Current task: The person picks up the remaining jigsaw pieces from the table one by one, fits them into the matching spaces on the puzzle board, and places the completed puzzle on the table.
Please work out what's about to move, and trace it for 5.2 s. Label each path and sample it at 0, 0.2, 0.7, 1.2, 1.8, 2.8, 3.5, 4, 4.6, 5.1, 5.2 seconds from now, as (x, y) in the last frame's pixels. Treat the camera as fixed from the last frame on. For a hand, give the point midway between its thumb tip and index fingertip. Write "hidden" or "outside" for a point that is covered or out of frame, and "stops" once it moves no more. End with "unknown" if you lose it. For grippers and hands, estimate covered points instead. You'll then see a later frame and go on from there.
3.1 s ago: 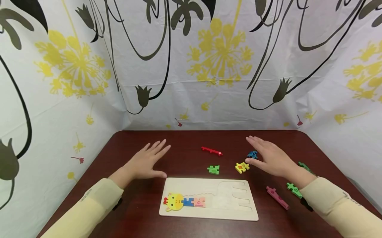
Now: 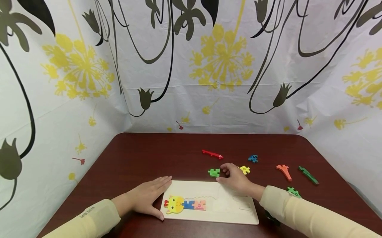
small light green jigsaw piece: (214, 173) (214, 173) (214, 173) (214, 173) (215, 173) (218, 169) (221, 170) (221, 173) (219, 182) (217, 189) (216, 191)
right hand: (222, 174) (221, 174) (221, 174) (221, 174) (221, 175) (224, 171) (227, 170) (228, 174) (225, 183) (223, 190) (223, 191)

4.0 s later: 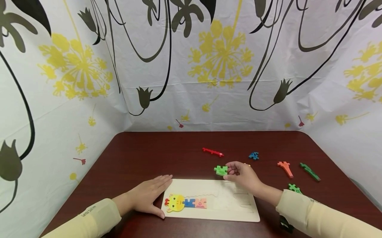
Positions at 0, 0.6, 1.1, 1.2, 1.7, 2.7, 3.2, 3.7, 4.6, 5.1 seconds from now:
small light green jigsaw piece: (221, 171) (219, 181) (217, 188) (217, 189) (214, 195) (212, 202) stops
right hand: (228, 172) (225, 182) (224, 188) (223, 190) (221, 197) (218, 203) (218, 204) stops

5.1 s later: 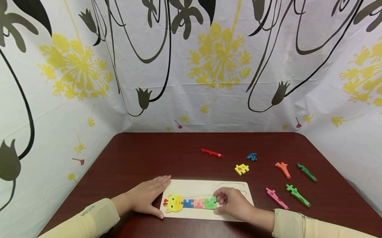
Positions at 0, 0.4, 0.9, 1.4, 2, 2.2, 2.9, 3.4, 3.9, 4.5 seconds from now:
right hand: (217, 206) (216, 205) (217, 199) (218, 180) (222, 161) (222, 158) (223, 151) (221, 154) stops

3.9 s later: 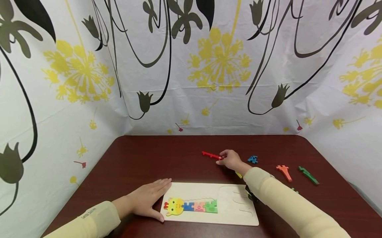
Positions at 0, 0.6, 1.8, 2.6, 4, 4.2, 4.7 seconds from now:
long red jigsaw piece: (212, 155) (212, 156) (213, 155) (211, 152) (205, 166) (204, 169) (202, 174)
right hand: (222, 159) (222, 159) (223, 158) (222, 156) (217, 170) (216, 172) (214, 177)

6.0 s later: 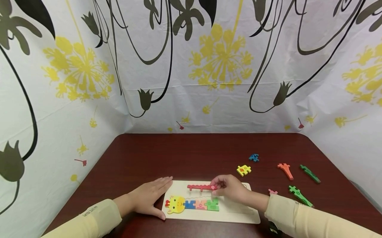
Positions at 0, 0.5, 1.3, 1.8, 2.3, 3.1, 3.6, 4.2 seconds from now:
long red jigsaw piece: (202, 187) (202, 192) (200, 196) stops
right hand: (214, 190) (214, 195) (213, 198) stops

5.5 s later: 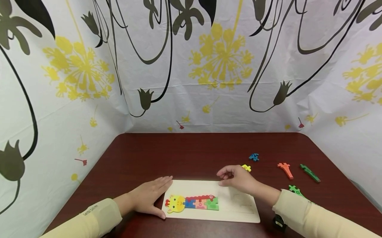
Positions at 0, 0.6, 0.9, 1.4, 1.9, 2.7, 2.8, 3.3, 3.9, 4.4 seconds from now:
right hand: (221, 180) (233, 170) (240, 168) (250, 165) (253, 167) (252, 170) stops

